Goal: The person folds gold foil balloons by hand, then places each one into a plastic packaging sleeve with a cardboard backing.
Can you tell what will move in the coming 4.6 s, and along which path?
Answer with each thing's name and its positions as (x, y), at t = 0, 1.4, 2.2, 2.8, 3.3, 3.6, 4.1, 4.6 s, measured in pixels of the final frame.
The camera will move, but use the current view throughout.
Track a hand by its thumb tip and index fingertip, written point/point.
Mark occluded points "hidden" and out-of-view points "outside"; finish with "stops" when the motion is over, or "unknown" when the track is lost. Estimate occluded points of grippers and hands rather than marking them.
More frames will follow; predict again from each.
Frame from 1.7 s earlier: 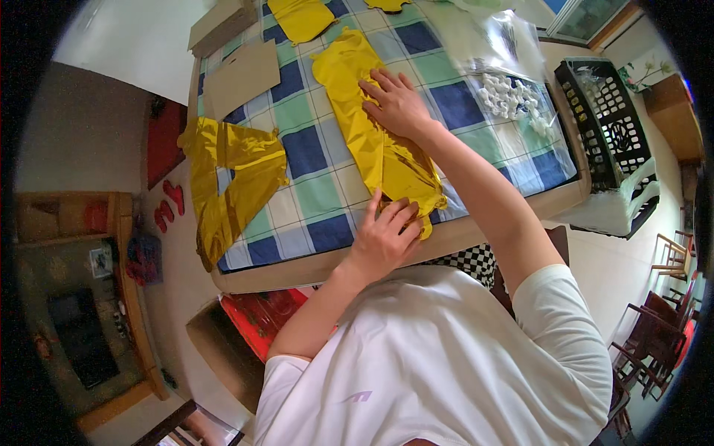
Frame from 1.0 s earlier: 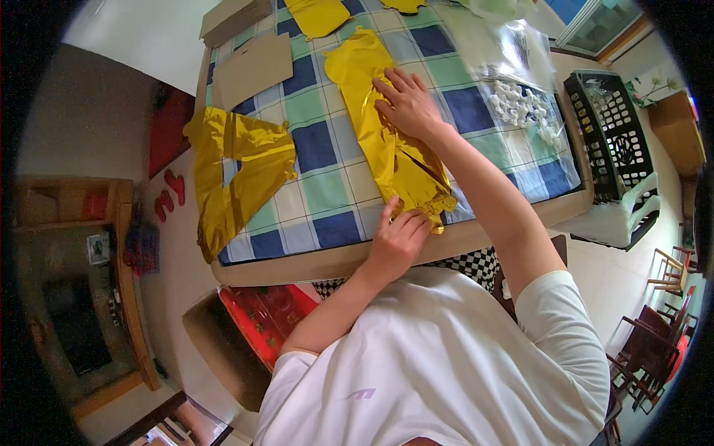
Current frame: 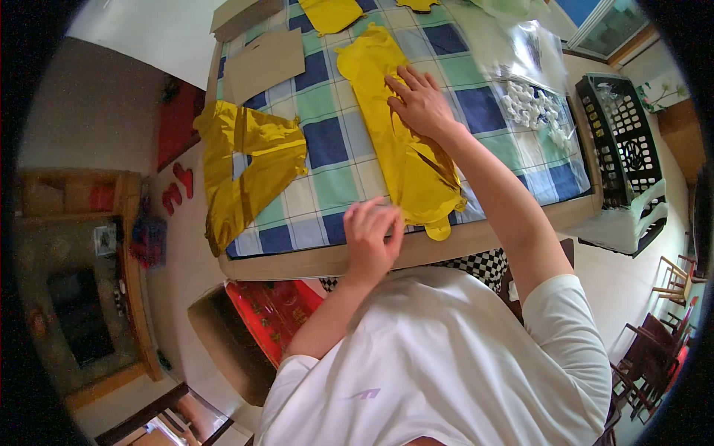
long gold foil balloon: (399, 129) (395, 132) (398, 122) (382, 111) (377, 107) (382, 130) (357, 111) (357, 111)
cardboard backing sheet: (264, 64) (264, 64) (264, 64) (264, 64) (264, 64) (264, 64) (278, 59) (409, 144)
left hand: (397, 220)/(397, 201) (398, 219)/(372, 163) (391, 103)/(377, 80) (398, 114)/(383, 90) (401, 115)/(386, 89) (400, 116)/(390, 91) (361, 102)/(354, 91) (398, 171)/(397, 146)
right hand: (392, 99)/(390, 76) (393, 99)/(390, 76) (398, 99)/(394, 77) (407, 72)/(401, 58) (380, 39)/(373, 27) (309, 75)/(297, 66) (344, 34)/(326, 31) (484, 169)/(463, 162)

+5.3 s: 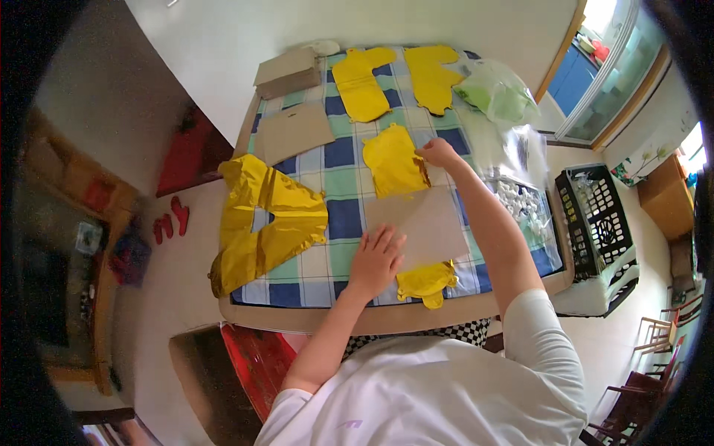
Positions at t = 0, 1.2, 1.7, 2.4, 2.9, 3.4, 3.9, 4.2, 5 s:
long gold foil balloon: (398, 173) (422, 244) (415, 244) (421, 242) stops
left hand: (399, 257)/(402, 236) (397, 255)/(398, 231) (393, 250)/(392, 228) (404, 223)/(403, 200) (407, 221)/(404, 198) (418, 227)/(414, 201) (414, 225)/(412, 203) (412, 226)/(413, 211) (412, 229)/(418, 208)
right hand: (416, 153)/(424, 151) (408, 197)/(401, 182) (418, 225)/(413, 205) (451, 218)/(450, 214) (444, 228)/(451, 224) (457, 232)/(463, 226) (443, 234)/(444, 244) (439, 239)/(436, 232) (430, 244)/(427, 226)

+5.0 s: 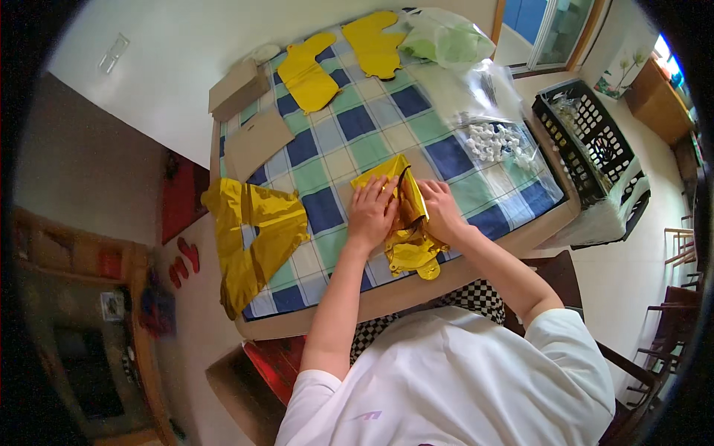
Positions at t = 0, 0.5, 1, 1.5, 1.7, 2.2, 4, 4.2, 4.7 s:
right hand: (417, 211)/(409, 193) (456, 251)/(444, 247) (425, 211)/(418, 200) (411, 223)/(400, 196) (416, 229)/(399, 208) (443, 253)/(431, 246) (443, 225)/(433, 203) (457, 242)/(446, 222) (409, 173)/(399, 157)

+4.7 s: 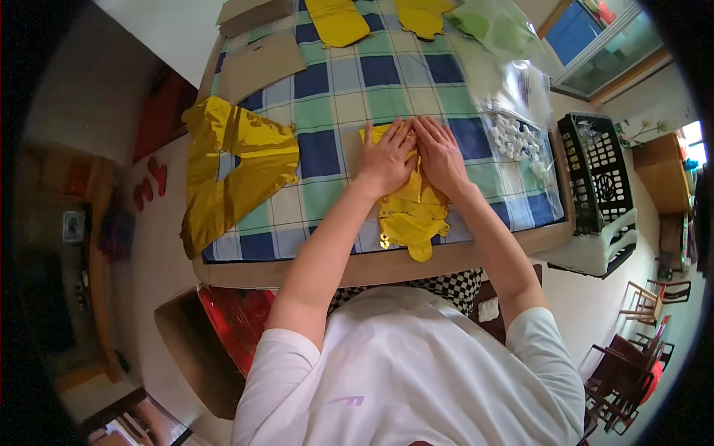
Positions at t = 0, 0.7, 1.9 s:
long gold foil balloon: (411, 190) (410, 181) (396, 138)
cardboard backing sheet: (357, 156) (443, 147) (411, 237)
left hand: (415, 155)/(415, 128) (389, 166)/(387, 133) (371, 127)/(368, 101)
right hand: (422, 140)/(416, 120) (448, 157)/(459, 151) (464, 180)/(465, 170)

